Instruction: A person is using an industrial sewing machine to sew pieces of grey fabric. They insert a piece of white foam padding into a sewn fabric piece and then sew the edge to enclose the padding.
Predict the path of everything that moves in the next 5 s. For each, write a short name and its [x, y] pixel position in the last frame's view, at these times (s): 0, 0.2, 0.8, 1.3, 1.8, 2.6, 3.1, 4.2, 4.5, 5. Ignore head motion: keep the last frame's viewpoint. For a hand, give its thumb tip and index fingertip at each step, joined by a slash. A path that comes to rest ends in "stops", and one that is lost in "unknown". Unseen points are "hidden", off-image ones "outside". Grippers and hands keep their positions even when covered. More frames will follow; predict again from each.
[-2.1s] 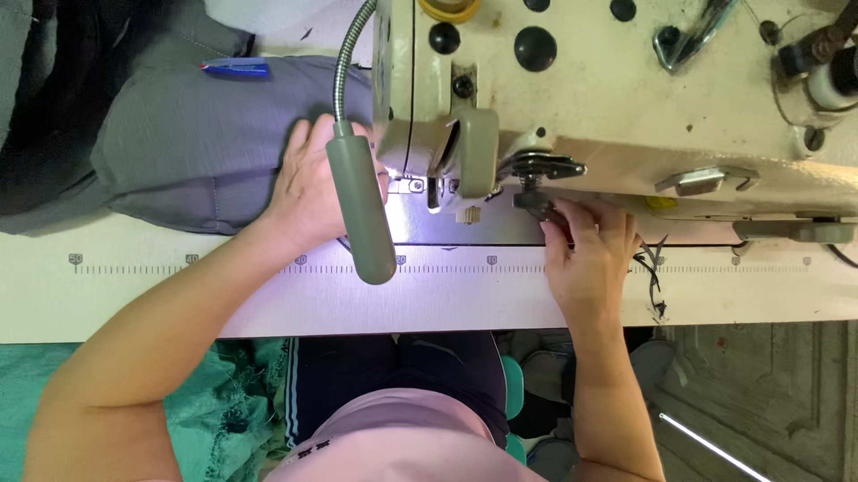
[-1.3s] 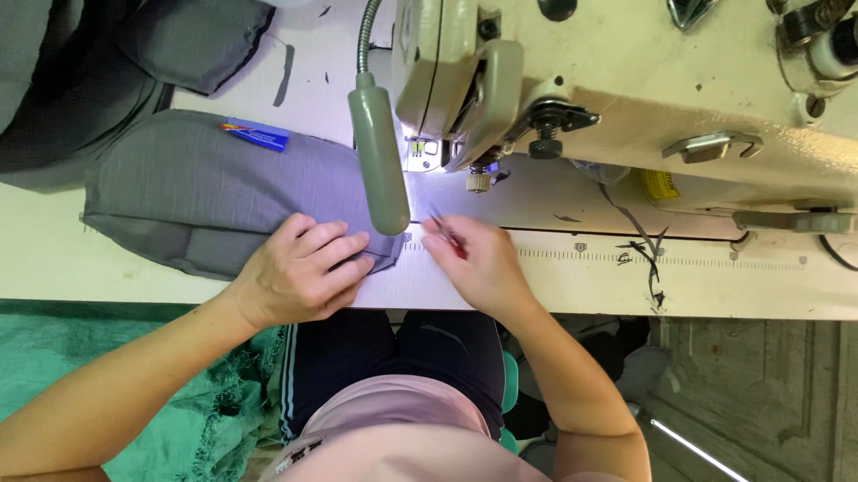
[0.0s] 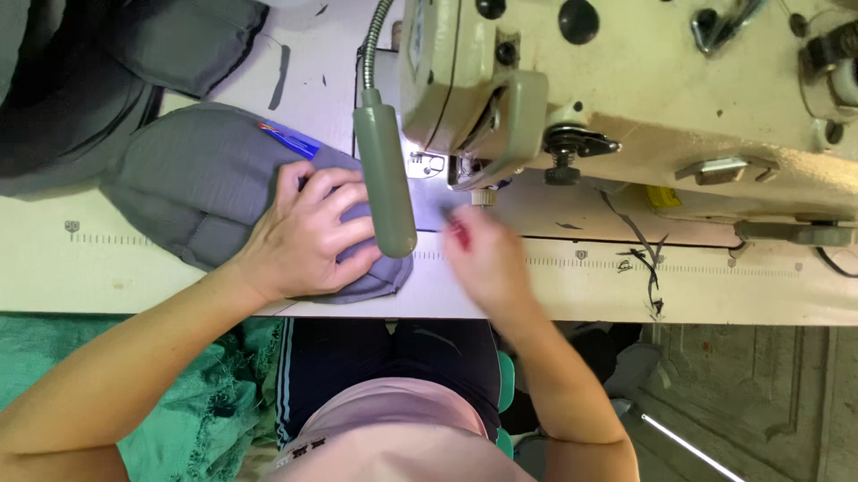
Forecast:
red thread snips: [459, 233] [479, 225] [551, 199] stops
grey padded fabric piece with blue label: [248, 198] [252, 192] [255, 200] [272, 148] [274, 111] [282, 98] [279, 93] [266, 87] [275, 80] [264, 68]
left hand: [383, 247]/[372, 231] [378, 253]/[367, 241] [379, 236]/[359, 247] [416, 211]/[404, 196] [401, 178]/[384, 173] [409, 203]/[415, 193] [421, 199]/[409, 199] [401, 184]/[400, 162] [405, 178]/[370, 185] [386, 166]/[391, 145]
right hand: [450, 233]/[450, 229] [487, 201]/[510, 172] [413, 229]/[405, 221] [418, 247]/[414, 222] [432, 223]/[435, 198] [423, 234]/[422, 208] [425, 226]/[428, 206] [473, 194]/[438, 177] [436, 211]/[438, 195] [440, 205]/[436, 170]

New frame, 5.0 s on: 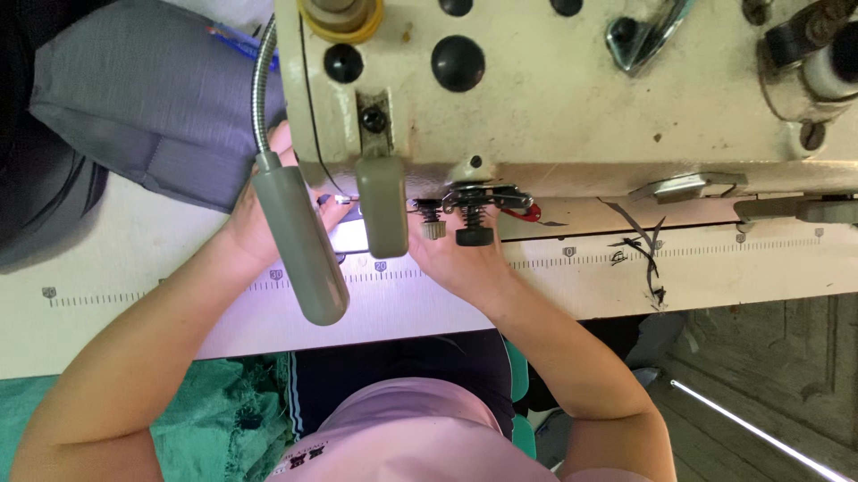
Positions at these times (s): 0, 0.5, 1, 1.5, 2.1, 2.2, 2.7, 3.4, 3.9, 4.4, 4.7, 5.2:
red thread snips: [521, 210] [521, 210] [521, 210] [491, 209] [482, 230] [462, 254] [393, 268] [378, 267] [393, 276] [382, 274] [388, 283] [401, 290]
grey padded fabric piece with blue label: [194, 114] [195, 112] [198, 115] [192, 152] [205, 205] [206, 202] [237, 272] [249, 280] [246, 292] [244, 304] [243, 308] [238, 308]
left hand: [345, 191]/[347, 168] [333, 189]/[335, 144] [348, 188]/[326, 184] [359, 209]/[348, 203] [339, 317]/[358, 197] [320, 307]/[346, 170] [305, 269]/[223, 147] [313, 276]/[231, 167] [308, 283]/[225, 174] [318, 299]/[245, 189] [322, 307]/[257, 194] [320, 309]/[259, 197]
right hand: [412, 220]/[399, 186] [407, 224]/[409, 207] [431, 220]/[425, 202] [499, 202]/[501, 183] [505, 226]/[497, 202] [479, 249]/[475, 219] [399, 260]/[388, 235] [390, 252]/[399, 257] [393, 263]/[386, 234] [386, 260]/[383, 238] [381, 264]/[373, 241] [394, 272]/[383, 247]

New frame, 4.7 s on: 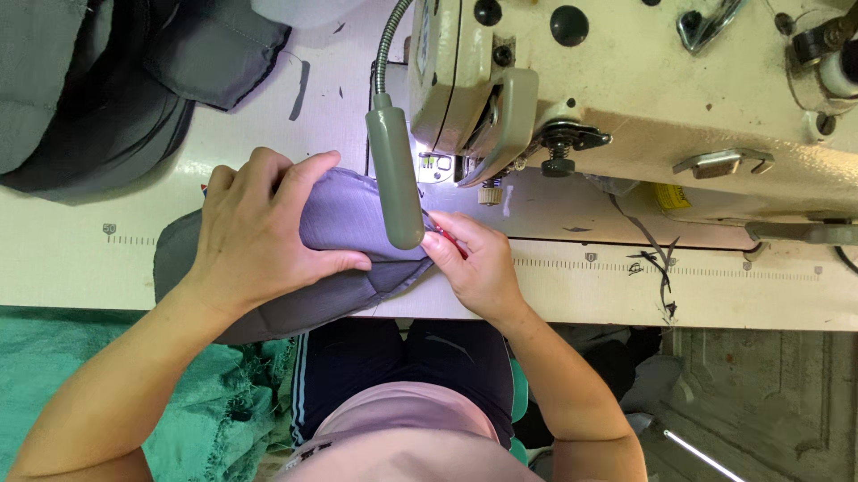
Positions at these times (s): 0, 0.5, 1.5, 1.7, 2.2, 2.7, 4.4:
red thread snips: [446, 237] [454, 249] [444, 244] hidden hidden hidden [566, 193]
left hand: [364, 273]/[331, 156] [363, 274]/[332, 160] [375, 302]/[366, 172] [372, 304]/[364, 173] [374, 307]/[370, 181] [369, 311]/[367, 190] [61, 100]/[8, 52]
right hand: [426, 238]/[418, 219] [435, 249]/[424, 228] [417, 246]/[407, 228] [422, 242]/[408, 237] [420, 241]/[406, 232] [424, 231]/[407, 228] [543, 225]/[552, 205]

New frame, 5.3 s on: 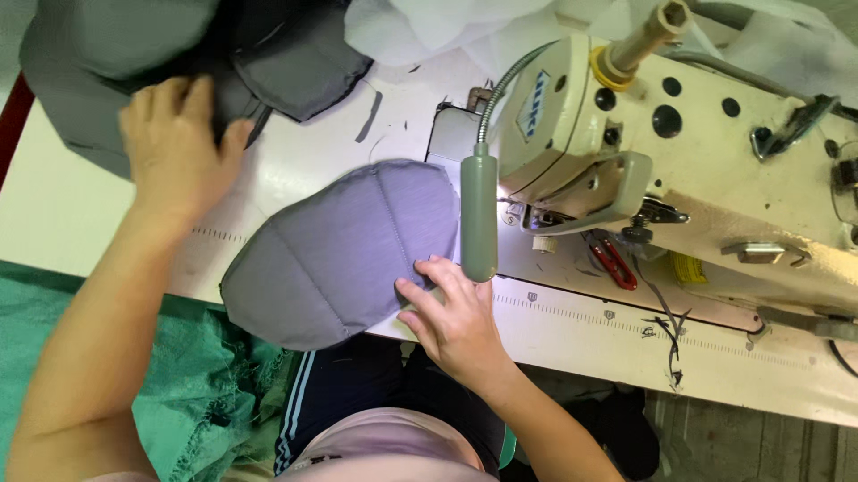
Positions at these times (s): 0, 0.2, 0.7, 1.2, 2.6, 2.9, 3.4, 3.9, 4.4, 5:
grey quilted oval pad: [346, 252] [352, 255] [361, 255] [386, 246] [369, 214] [386, 206] [380, 201] [398, 206] stops
plain grey fabric panel: [114, 120] [111, 111] [97, 111] [241, 195] [329, 273] [359, 281] [337, 289] [339, 316] [344, 354] [372, 272]
left hand: [251, 130]/[221, 93] [215, 112]/[206, 104] [192, 97]/[189, 100] [355, 274]/[340, 296] [446, 283]/[440, 274] [365, 300]/[355, 220] [379, 322]/[401, 254] [398, 244]/[370, 262] [297, 346]/[336, 287] [341, 270]/[346, 218]
right hand: [399, 313]/[402, 287] [406, 317]/[409, 290] [419, 313]/[418, 291] [429, 305]/[423, 280] [450, 253]/[450, 258] [447, 249]/[455, 233] [436, 239]/[437, 242] [417, 312]/[428, 299] [464, 266]/[479, 251] [479, 261]/[493, 253]

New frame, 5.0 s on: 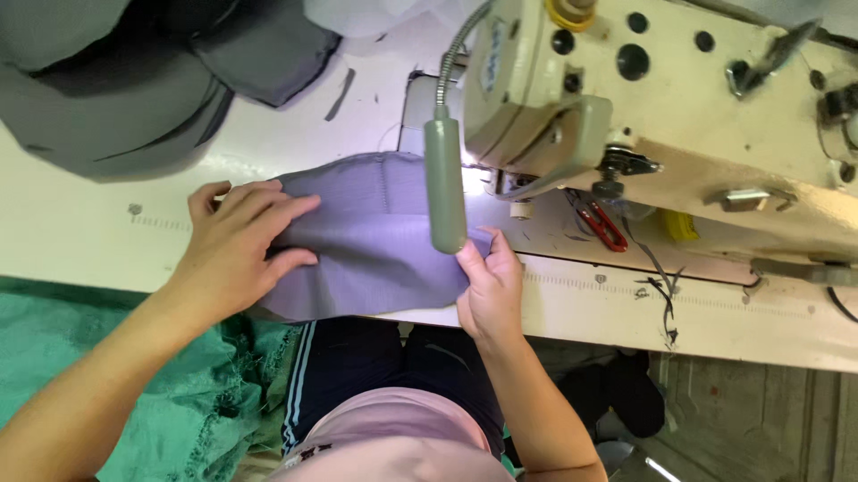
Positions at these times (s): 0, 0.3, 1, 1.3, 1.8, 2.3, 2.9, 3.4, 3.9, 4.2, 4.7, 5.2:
grey quilted oval pad: [351, 181] [351, 181] [305, 192] [297, 191] [294, 189] [294, 185] [329, 186] [334, 189] [335, 188] [336, 188] [335, 174] [327, 128]
plain grey fabric panel: [349, 261] [299, 285] [311, 267] [309, 267] [308, 268] [307, 267] [311, 251] [315, 252] [317, 255] [314, 253] [311, 244] [304, 198]
left hand: [314, 262]/[313, 208] [243, 288]/[299, 217] [410, 199]/[413, 207] [414, 209]/[406, 205] [411, 207]/[410, 200] [417, 198]/[406, 200] [443, 235]/[427, 244] [448, 255]/[436, 240] [449, 257]/[441, 247] [444, 250]/[447, 248] [441, 239]/[448, 233] [431, 201]/[405, 189]
right hand: [456, 240]/[471, 231] [429, 248]/[433, 239] [423, 232]/[424, 231] [421, 235]/[425, 232] [424, 235]/[428, 227] [430, 245]/[439, 241] [454, 293]/[453, 277] [464, 280]/[467, 270] [453, 284]/[459, 258] [447, 289]/[455, 257] [441, 287]/[454, 243] [441, 257]/[453, 209]

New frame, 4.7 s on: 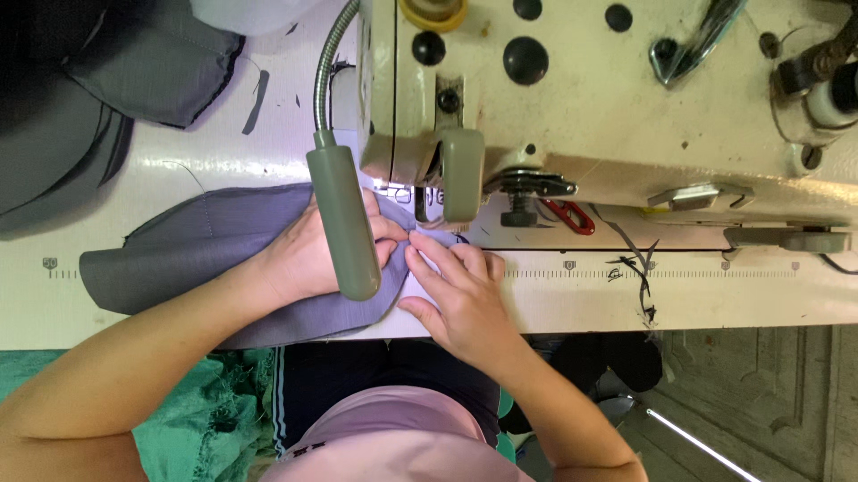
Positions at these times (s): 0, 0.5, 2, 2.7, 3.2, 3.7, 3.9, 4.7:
grey quilted oval pad: [241, 209] [229, 162] [227, 151] [225, 145] [203, 141] [187, 142] [188, 143] [212, 137]
plain grey fabric panel: [248, 274] [235, 224] [234, 217] [230, 212] [220, 207] [245, 233] [245, 235] [223, 208]
left hand: [395, 246]/[402, 238] [380, 205]/[349, 196] [372, 187]/[360, 189] [370, 191]/[341, 181] [364, 180]/[348, 163] [339, 171]/[346, 173] [336, 177]/[349, 172] [338, 216]/[376, 201]
right hand: [398, 300]/[407, 250] [399, 263]/[405, 211] [390, 251]/[405, 218] [392, 253]/[417, 210] [399, 232]/[417, 220] [406, 231]/[400, 217] [405, 236]/[400, 224] [383, 260]/[386, 212]

